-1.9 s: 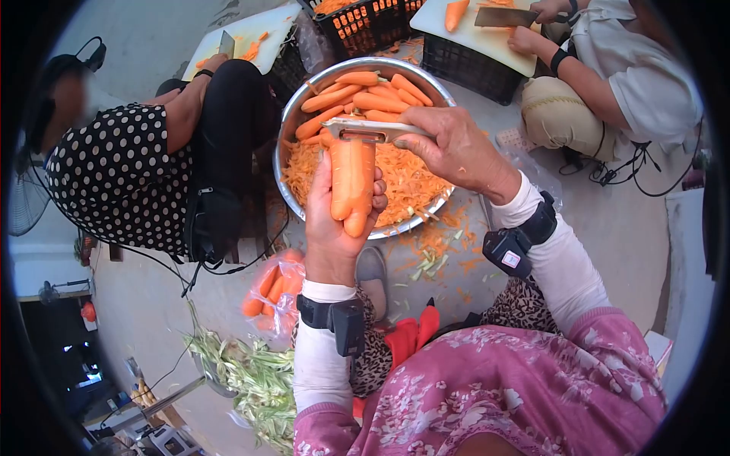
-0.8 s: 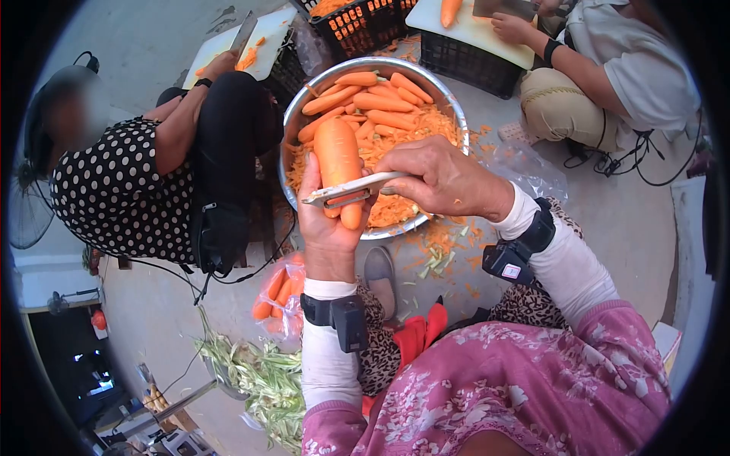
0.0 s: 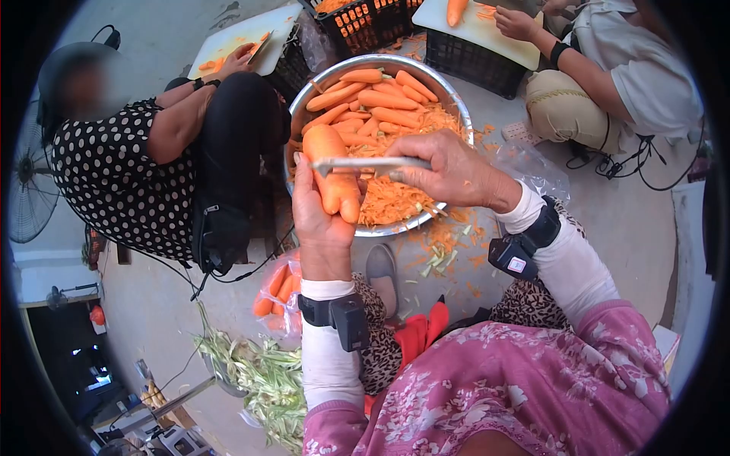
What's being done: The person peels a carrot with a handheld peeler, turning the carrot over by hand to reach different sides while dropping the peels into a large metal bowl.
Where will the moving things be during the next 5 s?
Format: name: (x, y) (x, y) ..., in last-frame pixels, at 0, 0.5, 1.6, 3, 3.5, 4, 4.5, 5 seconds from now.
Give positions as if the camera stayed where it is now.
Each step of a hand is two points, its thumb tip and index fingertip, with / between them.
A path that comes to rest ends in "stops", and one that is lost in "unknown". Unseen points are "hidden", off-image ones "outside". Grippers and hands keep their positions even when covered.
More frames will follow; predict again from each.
large forked carrot: (333, 177) (344, 169) (339, 164) (343, 166) (354, 178) (332, 178) (338, 177) (347, 182)
metal vegetable peeler: (370, 164) (372, 159) (363, 172) (373, 171) (384, 121) (376, 157) (366, 203) (373, 144)
left hand: (297, 155)/(332, 149) (306, 150)/(342, 143) (302, 153)/(343, 144) (305, 154)/(345, 144) (316, 155)/(359, 146) (294, 161)/(338, 147) (299, 162)/(341, 152) (310, 156)/(348, 144)
right hand: (399, 173)/(392, 166) (404, 164)/(398, 154) (395, 176)/(399, 166) (403, 175)/(405, 167) (410, 143)/(413, 135) (405, 171)/(401, 162) (402, 206)/(394, 190) (401, 162)/(397, 145)

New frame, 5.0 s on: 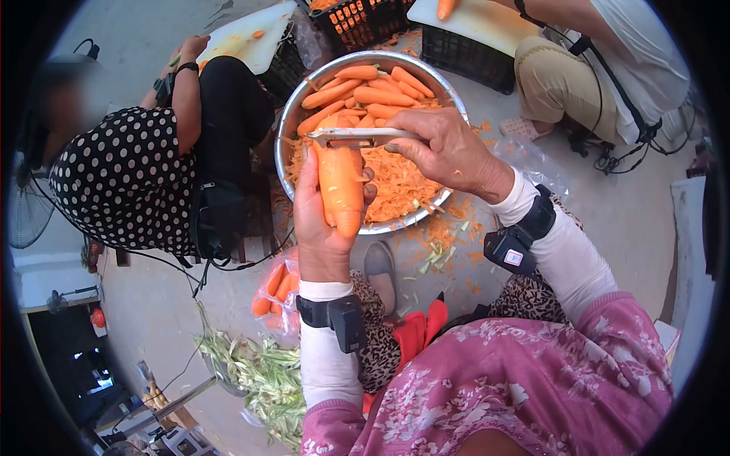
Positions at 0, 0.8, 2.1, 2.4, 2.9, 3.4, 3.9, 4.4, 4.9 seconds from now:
large forked carrot: (340, 174) (332, 158) (342, 164) (341, 165) (334, 164) (331, 166) (339, 177) (339, 174) (370, 178)
metal vegetable peeler: (365, 136) (352, 160) (375, 106) (398, 99) (391, 103) (354, 187) (369, 131) (394, 108) (382, 122)
left hand: (303, 149)/(340, 137) (294, 146)/(327, 134) (307, 138)/(346, 131) (298, 142)/(349, 129) (296, 143)/(336, 130) (294, 146)/(336, 136) (303, 152)/(341, 143) (307, 154)/(342, 144) (363, 154)/(347, 130)
right hand: (393, 153)/(390, 136) (388, 165)/(379, 153) (400, 120)/(400, 112) (414, 118)/(414, 110) (414, 123)/(416, 114) (393, 192)/(380, 176) (400, 144)/(401, 133) (411, 133)/(413, 125) (394, 167)/(389, 156)

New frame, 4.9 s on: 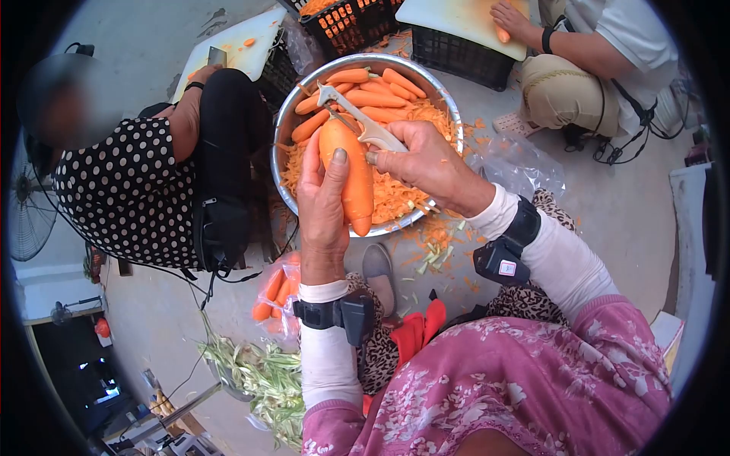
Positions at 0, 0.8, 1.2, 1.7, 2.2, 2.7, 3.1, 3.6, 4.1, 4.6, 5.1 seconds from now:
large forked carrot: (350, 173) (315, 172) (320, 170) (326, 171) (319, 175) (322, 179) (327, 178) (326, 173) (314, 172) (333, 172) (313, 172)
metal vegetable peeler: (359, 117) (332, 172) (336, 170) (364, 101) (346, 152) (348, 145) (348, 148) (369, 103) (331, 184) (373, 103) (333, 183)
left hand: (340, 149)/(328, 128) (275, 160)/(313, 145) (280, 156)/(317, 143) (290, 152)/(332, 143) (281, 157)/(318, 147) (285, 158)/(322, 147) (290, 157)/(325, 146) (284, 155)/(329, 140) (271, 157)/(320, 146) (291, 152)/(339, 140) (273, 156)/(317, 143)
right hand: (372, 160)/(369, 151) (360, 177)/(362, 165) (365, 177)/(371, 166) (383, 116)/(389, 112) (374, 163)/(373, 154) (374, 157)/(378, 152) (378, 158)/(376, 147) (386, 124)/(389, 120) (366, 186)/(362, 171) (390, 117)/(396, 118) (370, 187)/(362, 172)

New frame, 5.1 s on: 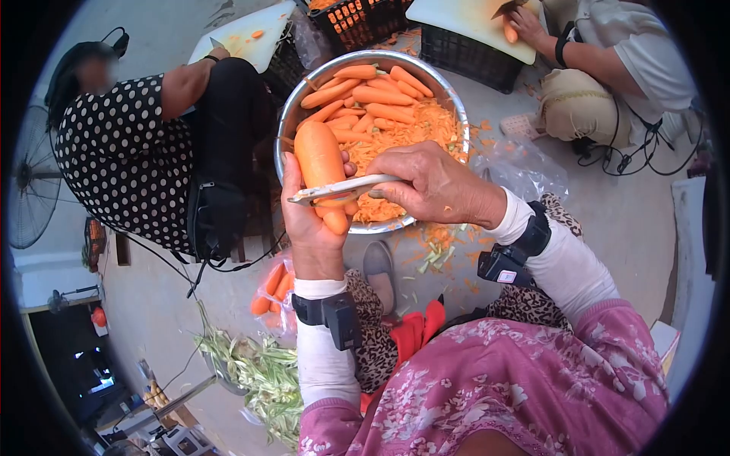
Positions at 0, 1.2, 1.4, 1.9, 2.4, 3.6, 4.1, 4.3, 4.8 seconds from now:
large forked carrot: (323, 173) (328, 172) (348, 177) (327, 177) (332, 179) (336, 172) (336, 176) (352, 180) (343, 168)
metal vegetable peeler: (346, 187) (349, 175) (376, 112) (364, 145) (354, 168) (387, 111) (361, 167) (391, 107) (372, 122)
left hand: (283, 156)/(328, 143) (288, 151)/(327, 141) (305, 150)/(346, 143) (283, 155)/(329, 140) (292, 153)/(334, 141) (295, 150)/(337, 139) (296, 152)/(333, 140) (307, 155)/(355, 141) (298, 148)/(340, 129)
right hand: (383, 193)/(375, 178) (384, 180)/(381, 171) (402, 137)/(403, 134) (391, 161)/(390, 152) (383, 177)/(390, 169) (407, 133)/(399, 128) (389, 176)/(386, 168) (409, 120)/(414, 120) (398, 135)/(396, 130)

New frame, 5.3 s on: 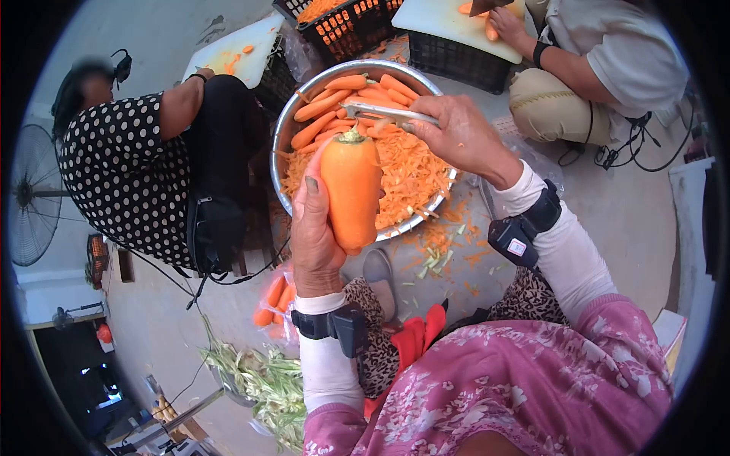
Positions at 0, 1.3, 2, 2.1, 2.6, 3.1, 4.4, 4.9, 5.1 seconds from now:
large forked carrot: (351, 188) (328, 186) (343, 200) (339, 196) (312, 193) (311, 180) (344, 197) (321, 186) (322, 188)
metal vegetable peeler: (390, 113) (374, 124) (372, 128) (369, 124) (355, 199) (354, 191) (371, 133) (342, 194) (343, 198)
left hand: (306, 174)/(339, 139) (285, 164)/(333, 151) (299, 170)/(350, 163) (297, 169)/(345, 162) (277, 172)/(305, 156) (276, 161)/(303, 146) (303, 170)/(350, 164) (278, 167)/(322, 154) (279, 169)/(324, 156)
right hand: (411, 127)/(410, 117) (398, 145)/(397, 138) (388, 138)/(395, 133) (390, 137)/(395, 131) (382, 199)/(386, 192) (385, 190)/(394, 185) (393, 145)/(395, 136) (376, 198)/(375, 187) (379, 203)/(377, 192)

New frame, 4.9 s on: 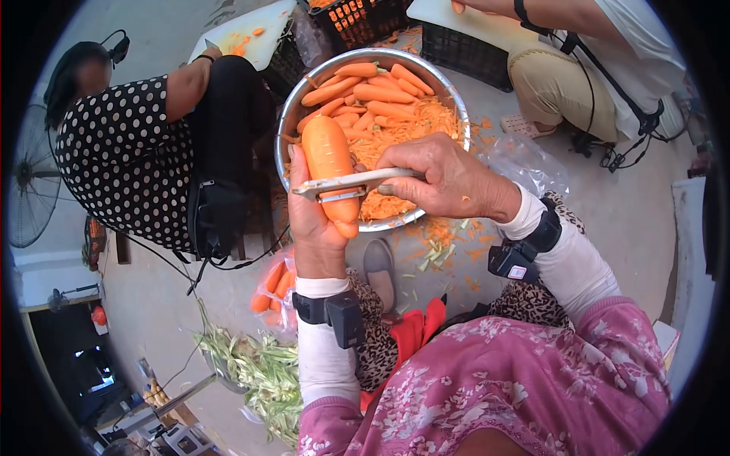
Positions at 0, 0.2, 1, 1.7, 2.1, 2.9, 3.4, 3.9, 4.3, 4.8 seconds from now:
large forked carrot: (331, 172) (331, 174) (329, 179) (340, 187) (332, 183) (358, 188) (361, 174) (357, 188) (372, 187) (336, 162)
metal vegetable peeler: (354, 181) (354, 185) (357, 167) (369, 129) (375, 132) (397, 106) (396, 104) (378, 139) (403, 122) (385, 115)
left hand: (286, 150)/(333, 139) (287, 152)/(335, 141) (286, 152)/(329, 139) (302, 157)/(349, 146) (290, 154)/(338, 143) (321, 160)/(351, 134) (374, 171)/(360, 134) (357, 169)/(358, 143) (395, 197)/(370, 143) (357, 166)/(326, 122)
right hand: (390, 187)/(389, 176) (392, 193)/(390, 181) (391, 176)/(389, 167) (399, 149)/(404, 143) (401, 146)/(399, 135) (421, 124)/(421, 119) (416, 125)/(416, 116) (402, 154)/(398, 145) (425, 132)/(425, 124) (412, 133)/(409, 131)

